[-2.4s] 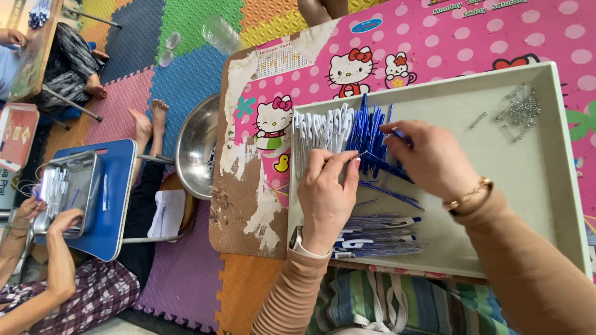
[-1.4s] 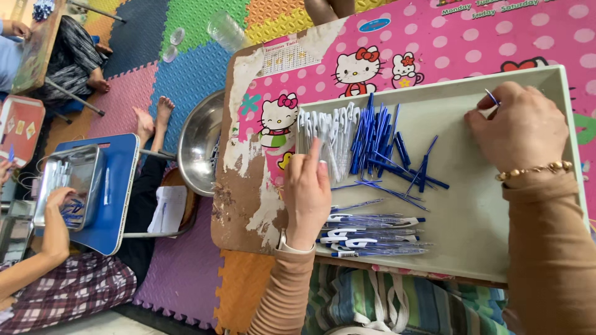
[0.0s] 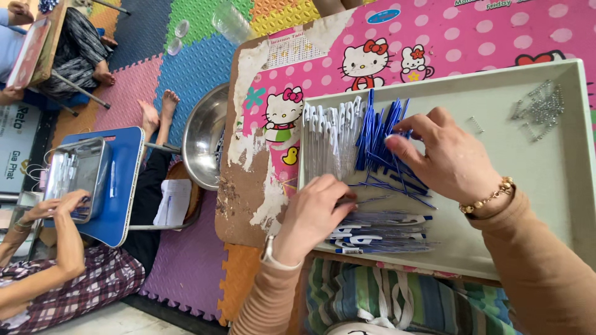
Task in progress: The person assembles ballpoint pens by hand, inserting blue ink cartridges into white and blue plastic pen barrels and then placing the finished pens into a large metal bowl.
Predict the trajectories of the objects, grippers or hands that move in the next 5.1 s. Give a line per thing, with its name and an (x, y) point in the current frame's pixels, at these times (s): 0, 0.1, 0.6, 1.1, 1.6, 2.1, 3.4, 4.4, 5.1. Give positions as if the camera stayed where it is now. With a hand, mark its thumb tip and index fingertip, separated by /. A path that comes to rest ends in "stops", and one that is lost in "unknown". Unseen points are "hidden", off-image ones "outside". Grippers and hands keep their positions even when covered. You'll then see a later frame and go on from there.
clear pen with white clip: hidden hidden (320, 152) (349, 149) (396, 153) (378, 148) (383, 162) (371, 147) (340, 142)
thin blue ink cartridge: hidden hidden hidden hidden hidden hidden (426, 131) (446, 123) (458, 120)
left hand: (355, 207)/(350, 196) (362, 204)/(354, 197) (327, 157)/(299, 118) (343, 150)/(325, 154) (388, 178)/(388, 146) (375, 169)/(375, 144) (377, 168)/(393, 162) (369, 147)/(371, 143) (349, 152)/(341, 134)
right hand: (391, 143)/(398, 130) (401, 137)/(403, 136) (407, 137)/(408, 148) (395, 136)/(393, 127) (414, 121)/(406, 105) (392, 149)/(384, 143) (397, 128)/(385, 131) (414, 123)/(400, 125) (419, 121)/(407, 117)

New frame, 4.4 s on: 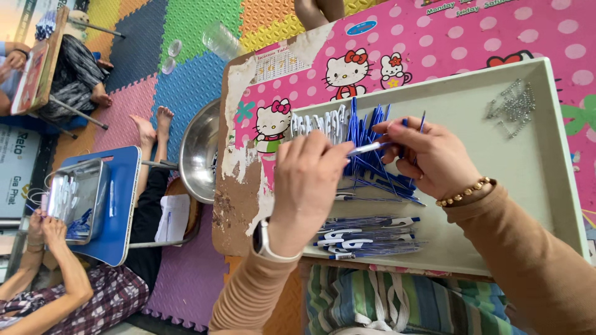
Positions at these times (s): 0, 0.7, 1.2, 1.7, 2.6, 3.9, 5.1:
clear pen with white clip: (352, 153) (323, 150) (317, 160) (338, 154) (361, 147) hidden hidden
clear pen with white clip: (361, 197) (361, 197) (361, 197) (361, 197) (361, 197) (361, 197) (336, 157)
thin blue ink cartridge: hidden (371, 132) (384, 141) (364, 168) hidden hidden hidden
thin blue ink cartridge: (422, 126) (432, 122) (440, 111) hidden hidden hidden hidden
thick blue plastic stick: (405, 123) (413, 118) (429, 114) (396, 162) (422, 127) hidden hidden
left hand: (349, 153)/(350, 149) (331, 158)/(324, 142) (321, 166)/(320, 152) (343, 163)/(337, 164) (364, 154)/(361, 157) (306, 164)/(301, 148) (361, 171)/(350, 154)
right hand: (392, 128)/(379, 130) (396, 125)/(385, 122) (413, 122)/(400, 122) (384, 171)/(376, 172) (389, 145)/(398, 146) (371, 196)/(376, 187) (373, 145)/(357, 150)

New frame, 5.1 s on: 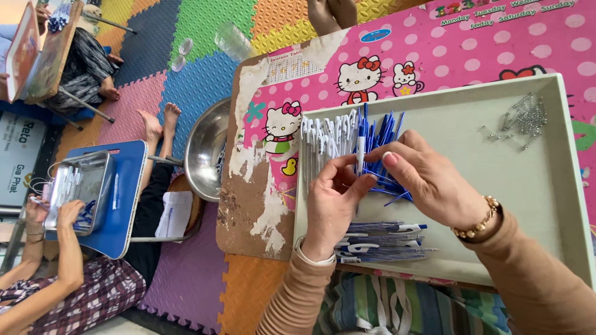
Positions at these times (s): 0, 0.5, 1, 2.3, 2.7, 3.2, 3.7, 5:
clear pen with white clip: (360, 163) (365, 166) (368, 170) (352, 165) (368, 175) (368, 184) (359, 183) (388, 135)
thin blue ink cartridge: hidden hidden hidden hidden (404, 149) (446, 120) (459, 126) (452, 129)
thick blue plastic stick: hidden hidden hidden hidden hidden (408, 137) (433, 120) (426, 120)
left hand: (373, 178)/(362, 160) (373, 177)/(365, 158) (367, 181)/(367, 160) (348, 174)/(355, 156) (359, 177)/(372, 175) (362, 186)/(382, 179) (355, 186)/(367, 179) (388, 136)/(367, 137)
right hand: (387, 153)/(370, 157) (378, 170)/(377, 165) (381, 167)/(381, 163) (385, 167)/(383, 162) (384, 153)/(377, 149) (427, 116)/(415, 122) (426, 120)/(420, 115) (414, 129)/(401, 135)

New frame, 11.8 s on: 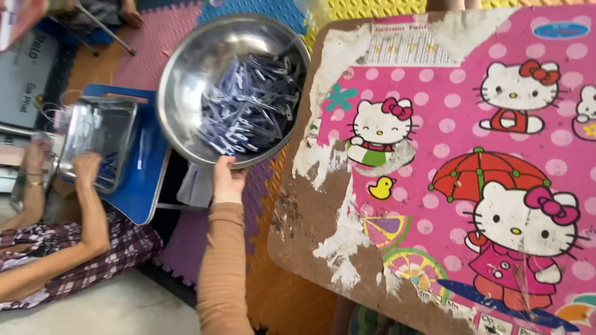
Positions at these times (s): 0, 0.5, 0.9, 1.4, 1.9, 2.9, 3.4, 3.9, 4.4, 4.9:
large metal bowl: (235, 91) (235, 99) (384, 147) (479, 247) (479, 247) (426, 201) (377, 183) (359, 170) (363, 174) (362, 157)
clear pen with white clip: hidden hidden hidden hidden (456, 203) (530, 314) (371, 310) (333, 304) (343, 315) (393, 289)
left hand: (233, 157)/(233, 156) (217, 188)/(212, 182) (283, 228)/(285, 215) (428, 228)/(457, 217) (448, 207)/(460, 203) (484, 292)/(513, 285) (355, 286)/(382, 290) (340, 288)/(344, 281) outside/(353, 288) (421, 317)/(397, 242)

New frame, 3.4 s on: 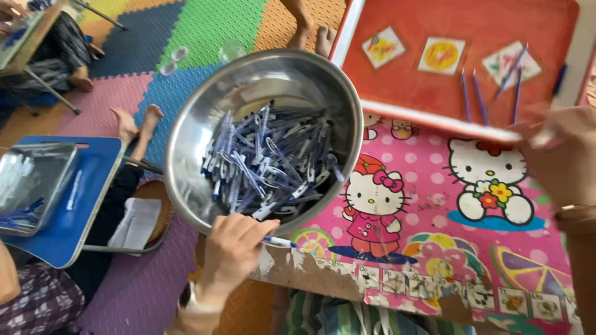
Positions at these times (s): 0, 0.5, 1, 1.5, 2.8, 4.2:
red tray with white rim: (461, 56) (463, 128) (452, 195) stops
clear pen with white clip: (270, 240) (242, 241) (246, 241) (277, 210) (389, 180) (391, 202)
left hand: (258, 225)/(276, 223) (247, 228)/(250, 222) (260, 252)/(256, 225) (289, 215)/(282, 185) (385, 198)/(386, 177) (383, 209)/(387, 193)
right hand: (523, 123)/(530, 112) (429, 205)/(427, 184) (456, 289)/(447, 265) (436, 289)/(431, 255) (399, 188)/(394, 184) (463, 154)/(456, 155)

